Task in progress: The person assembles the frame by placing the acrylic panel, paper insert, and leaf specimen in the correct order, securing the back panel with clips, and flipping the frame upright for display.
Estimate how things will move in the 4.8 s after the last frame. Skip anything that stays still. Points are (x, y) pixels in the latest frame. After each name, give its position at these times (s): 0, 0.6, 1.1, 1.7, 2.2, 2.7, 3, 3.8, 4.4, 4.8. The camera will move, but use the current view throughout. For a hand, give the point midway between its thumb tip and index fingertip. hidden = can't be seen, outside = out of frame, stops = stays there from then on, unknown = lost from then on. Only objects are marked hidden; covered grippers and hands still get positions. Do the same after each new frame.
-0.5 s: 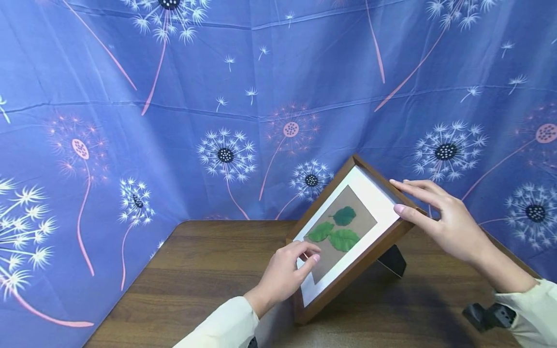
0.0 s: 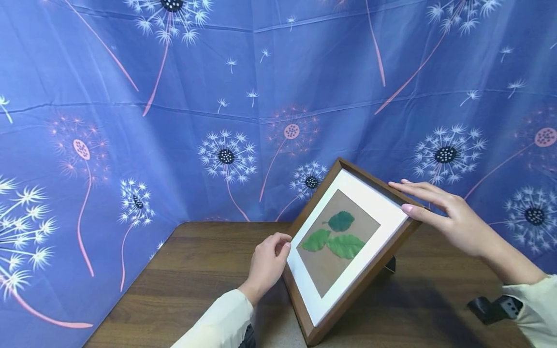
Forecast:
left hand: (295, 244) (282, 238) (282, 241) (282, 248) (283, 257) (286, 255) (286, 245) (286, 249) (286, 251) (286, 272)
right hand: (406, 195) (401, 189) (400, 200) (403, 204) (403, 194) (413, 187) (413, 230) (405, 260) (400, 265) (403, 277)

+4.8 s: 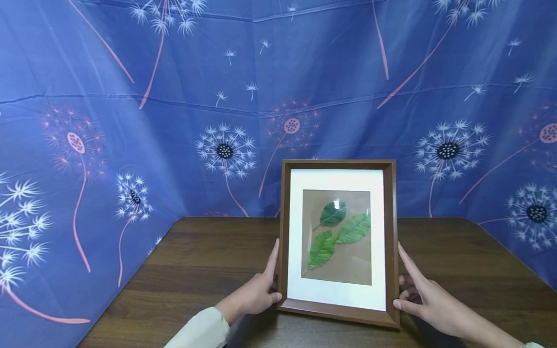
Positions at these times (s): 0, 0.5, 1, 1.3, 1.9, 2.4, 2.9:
wooden picture frame with green leaves: (337, 237) (335, 230) (333, 224) (331, 222) stops
left hand: (286, 269) (288, 266) (286, 260) (285, 257) stops
right hand: (404, 275) (400, 265) (395, 259) (393, 255) stops

